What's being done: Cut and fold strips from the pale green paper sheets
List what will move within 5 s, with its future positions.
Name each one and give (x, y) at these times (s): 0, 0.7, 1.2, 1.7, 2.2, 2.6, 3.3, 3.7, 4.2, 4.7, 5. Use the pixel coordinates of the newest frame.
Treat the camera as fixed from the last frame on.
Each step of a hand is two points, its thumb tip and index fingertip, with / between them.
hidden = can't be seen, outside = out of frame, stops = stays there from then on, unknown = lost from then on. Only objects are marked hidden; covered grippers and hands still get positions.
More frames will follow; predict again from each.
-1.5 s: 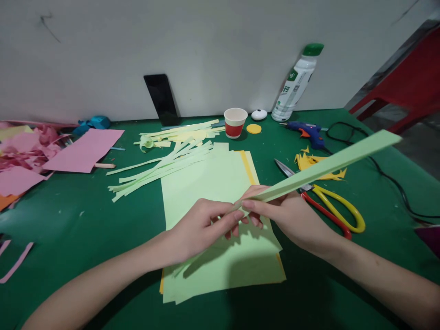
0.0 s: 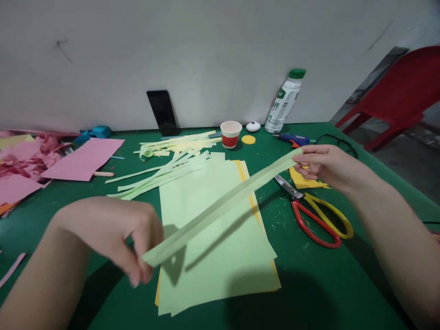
long pale green paper strip: (223, 204) (135, 228) (153, 219) (156, 218) (226, 204) (233, 219) (225, 213) (232, 223) (231, 216) (229, 216) (233, 226)
left hand: (175, 270)/(184, 259) (232, 220)/(241, 207) (228, 218)/(230, 208) (224, 226)/(233, 219) (221, 209)/(223, 213) (229, 224)/(231, 228) (219, 218)/(221, 226) (227, 225)/(229, 233) (225, 222)/(230, 228) (223, 218)/(230, 222) (229, 227)/(232, 233)
right hand: (289, 156)/(301, 162) (241, 204)/(242, 222) (242, 215)/(243, 219) (240, 219)/(236, 224) (266, 187)/(267, 194) (241, 217)/(237, 219) (262, 198)/(263, 205) (236, 220)/(233, 224) (250, 210)/(250, 218) (245, 211)/(240, 207) (242, 223)/(240, 236)

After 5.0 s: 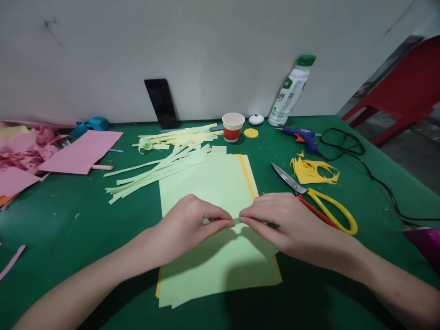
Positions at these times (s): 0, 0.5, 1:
long pale green paper strip: (236, 221) (219, 214) (234, 223)
left hand: (231, 222)/(234, 228) (217, 211)/(214, 221) (225, 222)/(227, 230)
right hand: (245, 218)/(242, 231) (276, 195)/(285, 209) (248, 217)/(251, 231)

